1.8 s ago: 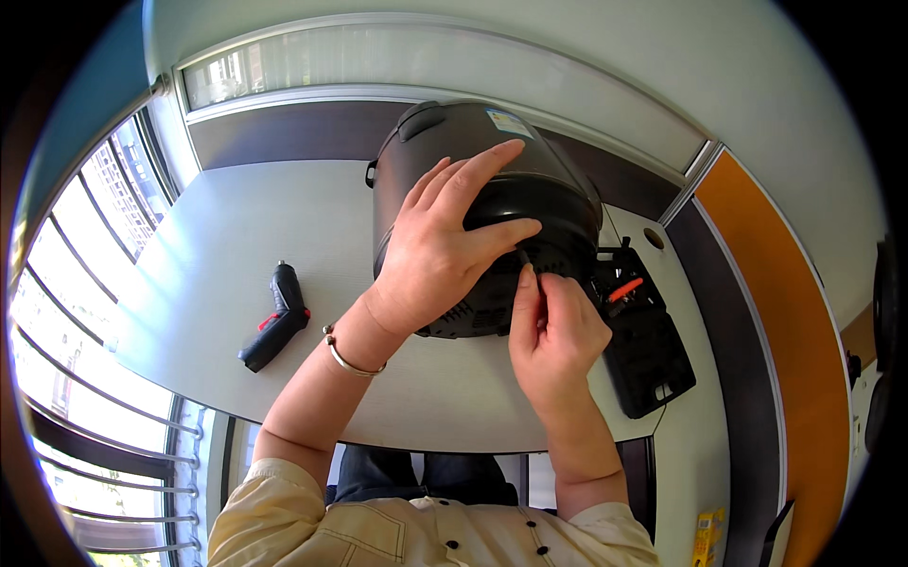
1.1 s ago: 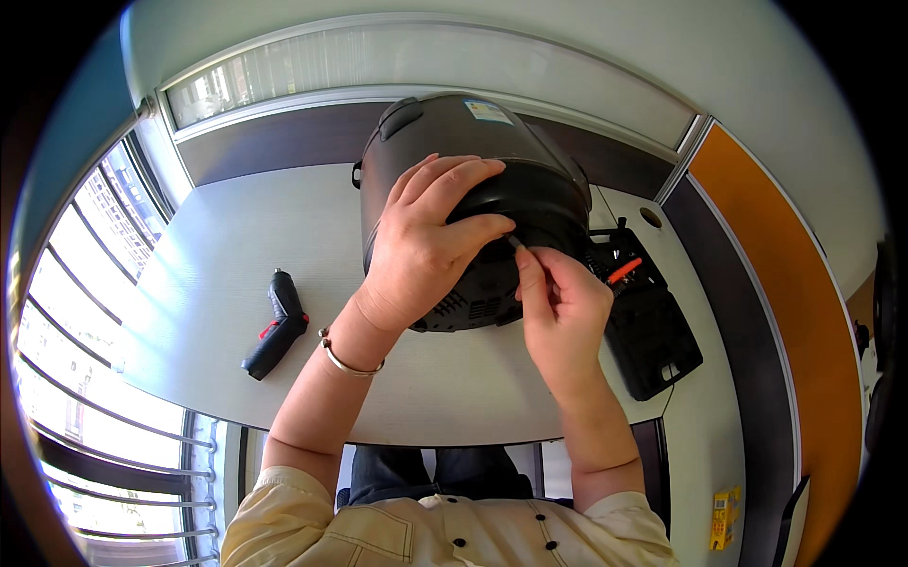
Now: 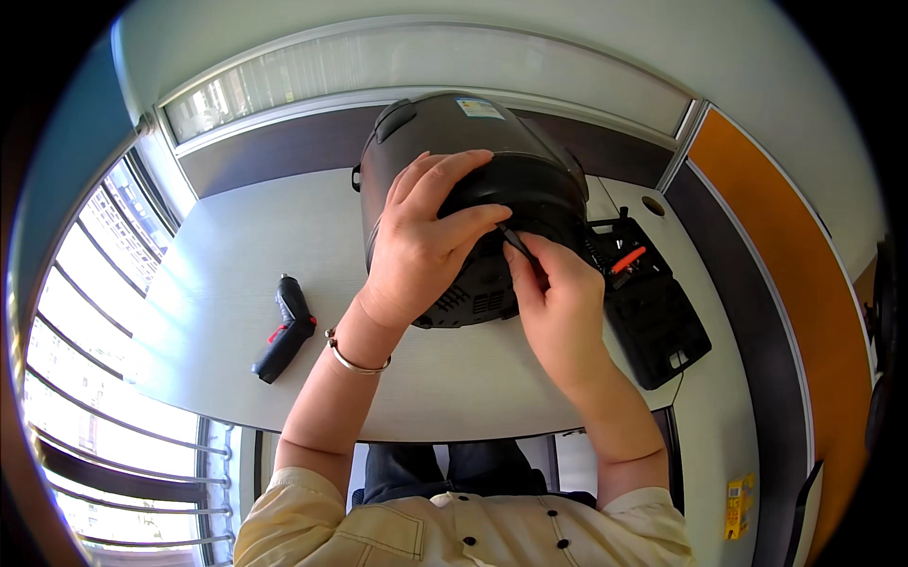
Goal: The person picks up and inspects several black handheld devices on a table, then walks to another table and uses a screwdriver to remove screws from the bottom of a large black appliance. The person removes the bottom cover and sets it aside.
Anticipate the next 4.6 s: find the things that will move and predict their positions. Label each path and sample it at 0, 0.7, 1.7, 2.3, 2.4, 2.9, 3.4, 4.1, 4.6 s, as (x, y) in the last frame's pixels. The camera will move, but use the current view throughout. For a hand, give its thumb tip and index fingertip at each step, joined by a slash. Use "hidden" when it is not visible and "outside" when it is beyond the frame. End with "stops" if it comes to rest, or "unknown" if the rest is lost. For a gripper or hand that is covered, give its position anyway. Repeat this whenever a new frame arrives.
right hand: (512, 250)/(518, 240) (517, 258)/(521, 242) (509, 256)/(517, 241) (500, 246)/(510, 239) (498, 246)/(510, 241) (508, 235)/(500, 248) (505, 240)/(517, 249) (525, 264)/(522, 227) (521, 255)/(521, 228)

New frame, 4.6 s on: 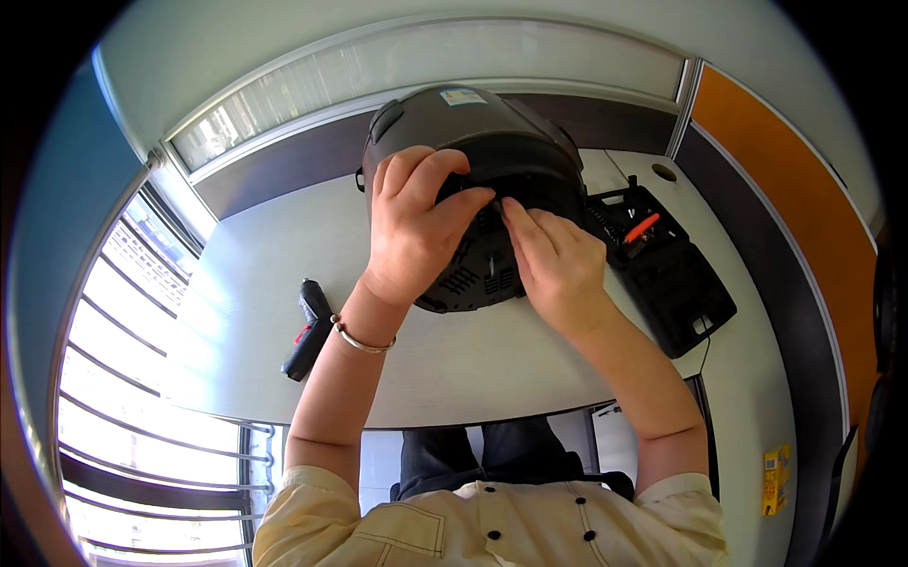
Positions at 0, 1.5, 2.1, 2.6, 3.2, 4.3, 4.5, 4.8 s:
metal screwdriver bit: (499, 207) (567, 314) (560, 440) hidden hidden hidden (623, 302) (617, 194)
left hand: (474, 200)/(486, 189) (505, 345)/(514, 339) (420, 488)/(419, 487) (413, 526)/(411, 541) (411, 528)/(408, 530) outside unknown
right hand: (519, 229)/(511, 201) (564, 321)/(568, 318) (554, 446)/(555, 448) (587, 479)/(594, 483) (595, 470)/(600, 475) (569, 417)/(572, 422) (622, 314)/(606, 319) (621, 198)/(601, 201)

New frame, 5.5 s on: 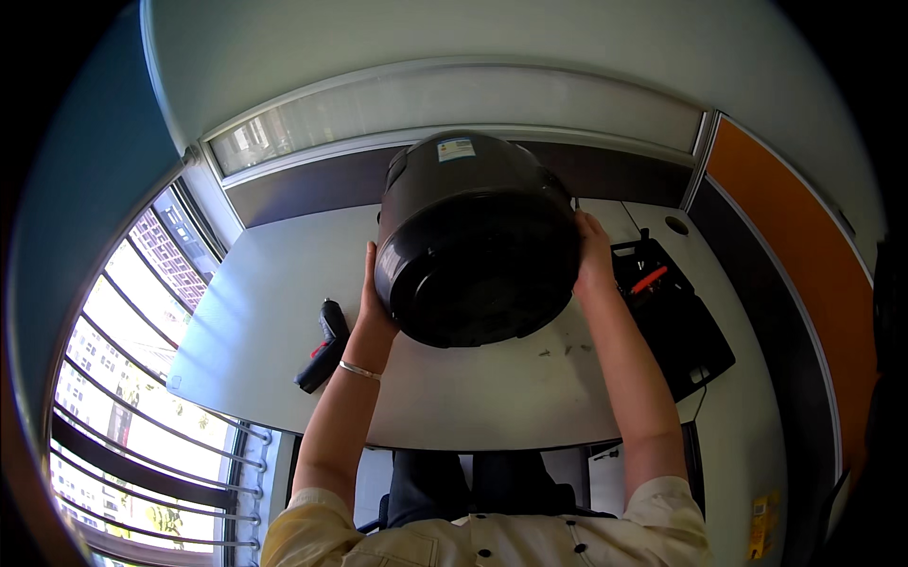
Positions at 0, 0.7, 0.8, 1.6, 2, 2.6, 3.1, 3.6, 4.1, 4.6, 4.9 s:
large black and brown rice cooker: (478, 238) (455, 223) (461, 222) (488, 246) (494, 251) (459, 284) (399, 304) (392, 326) (392, 336) (388, 344) (391, 335)
metal screwdriver bit: (577, 206) (573, 221) (581, 228) hidden hidden (589, 318) hidden hidden hidden hidden hidden
left hand: (366, 245)/(408, 241) (335, 265)/(374, 246) (339, 264)/(381, 247) (375, 287)/(390, 246) (381, 304)/(388, 245) (346, 277)/(373, 269) (323, 269)/(351, 264) (313, 259)/(339, 254) (309, 256)/(335, 252) (304, 264)/(330, 260) (310, 268)/(336, 262)
right hand: (578, 212)/(562, 212) (575, 233)/(559, 235) (583, 239)/(567, 241) (611, 272)/(597, 259) (617, 275)/(598, 259) (585, 325)/(573, 325) (505, 407)/(507, 404) (489, 435)/(504, 433) (495, 435)/(509, 442) (494, 446)/(503, 450) (492, 435)/(511, 438)

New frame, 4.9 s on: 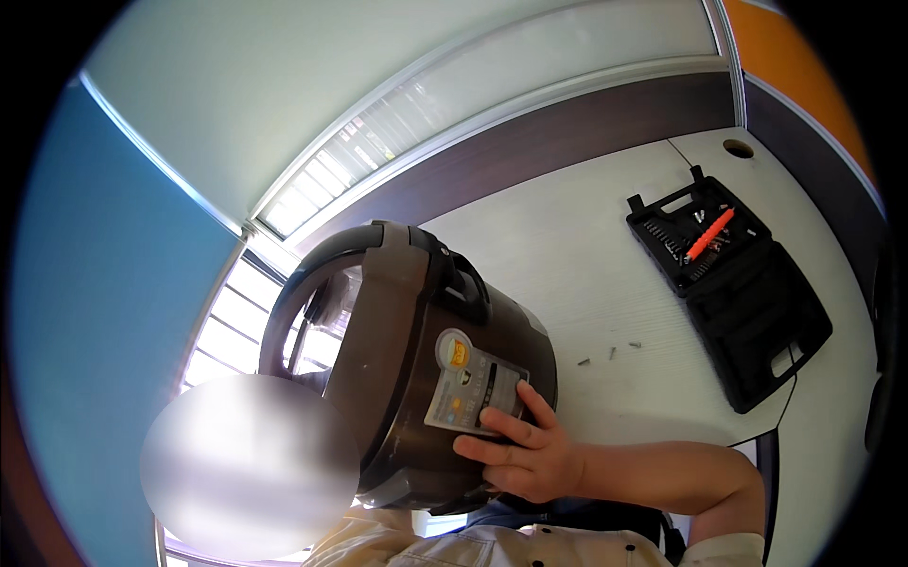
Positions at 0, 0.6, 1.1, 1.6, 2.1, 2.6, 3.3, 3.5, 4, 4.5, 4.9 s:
large black and brown rice cooker: (411, 369) (434, 310) (460, 270) (458, 258) (477, 254) (489, 249) (526, 232) (511, 236) (528, 217) (482, 251) (486, 243)
left hand: (352, 313)/(376, 300) (372, 309)/(395, 294) (371, 289)/(397, 271) (378, 284)/(407, 268) (405, 284)/(430, 268) (403, 280)/(439, 267) outside outside (330, 463)/(328, 441) (477, 364)/(433, 328) (471, 363)/(428, 329)
right hand: (484, 470)/(507, 474) (556, 338)/(545, 332) (594, 252)/(586, 246) (584, 193)/(573, 180) (562, 164)/(557, 163) (570, 156)/(564, 156) (597, 145)/(587, 155) (589, 147)/(579, 155) (621, 164)/(617, 157) (614, 176)/(600, 162) (636, 173)/(627, 162)

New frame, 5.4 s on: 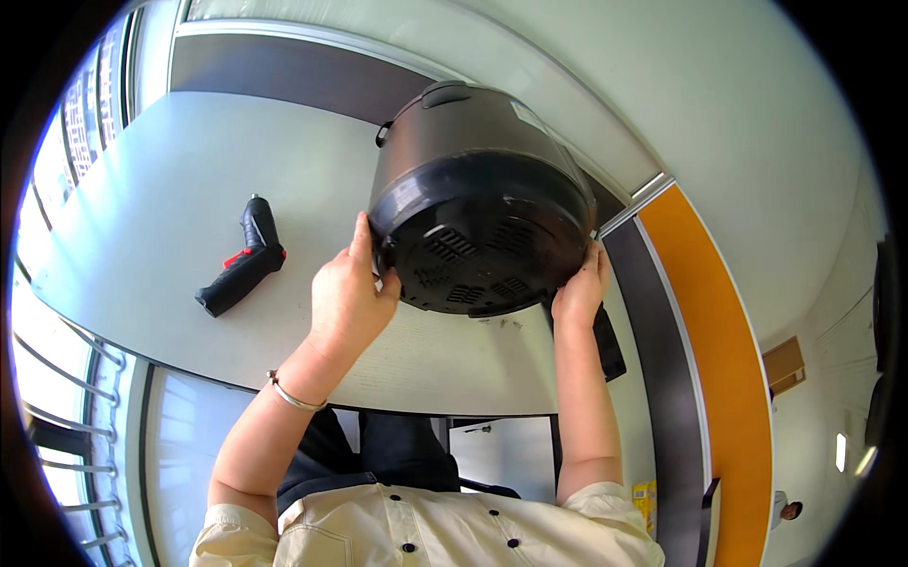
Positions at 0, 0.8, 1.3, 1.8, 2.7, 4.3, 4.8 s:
large black and brown rice cooker: (482, 198) (438, 189) (427, 179) (454, 184) (483, 183) (454, 188) (438, 189)
metal screwdriver bit: hidden (563, 229) (538, 156) (540, 139) (535, 132) (580, 174) (592, 173)
left hand: (380, 277)/(361, 213) (305, 202)/(304, 166) (303, 201)/(289, 158) (440, 281)/(432, 264) (430, 278)/(427, 277) (398, 179)/(392, 127) (387, 150)/(392, 112)
right hand: (596, 241)/(581, 239) (557, 240)/(546, 239) (534, 164)/(532, 155) (538, 150)/(533, 124) (530, 146)/(528, 136) (572, 178)/(554, 182) (589, 179)/(568, 181)

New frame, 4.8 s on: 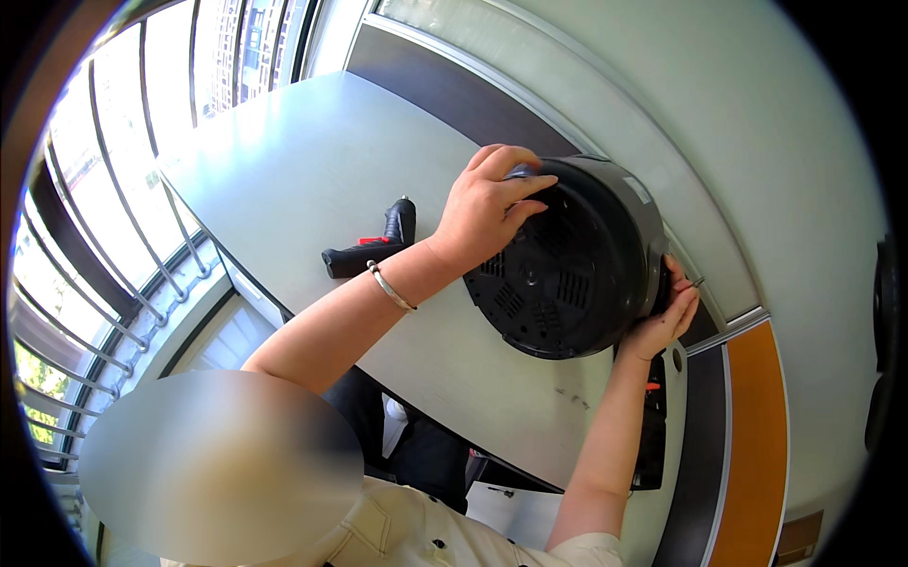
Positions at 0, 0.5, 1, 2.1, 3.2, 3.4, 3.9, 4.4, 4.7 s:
large black and brown rice cooker: (567, 257) (567, 256) (569, 260) (569, 251) (588, 254) (596, 255) (615, 264) stops
metal screwdriver bit: (697, 285) (701, 290) (703, 293) (700, 285) (673, 328) (646, 342) (599, 356) (639, 356) (639, 347)
left hand: (538, 207)/(552, 176) (526, 217)/(532, 171) (522, 226)/(532, 186) (580, 241)/(590, 223) (558, 242)/(533, 176) (555, 239)/(555, 173) (584, 333)/(615, 323) (605, 298)/(643, 258) (602, 296)/(637, 253)
right hand: (693, 289)/(675, 286) (700, 300)/(680, 295) (707, 301)/(687, 296) (704, 291)/(684, 286) (668, 341)/(663, 328) (645, 353)/(644, 341) (589, 363)/(599, 349) (632, 358)/(644, 350) (631, 348)/(645, 341)

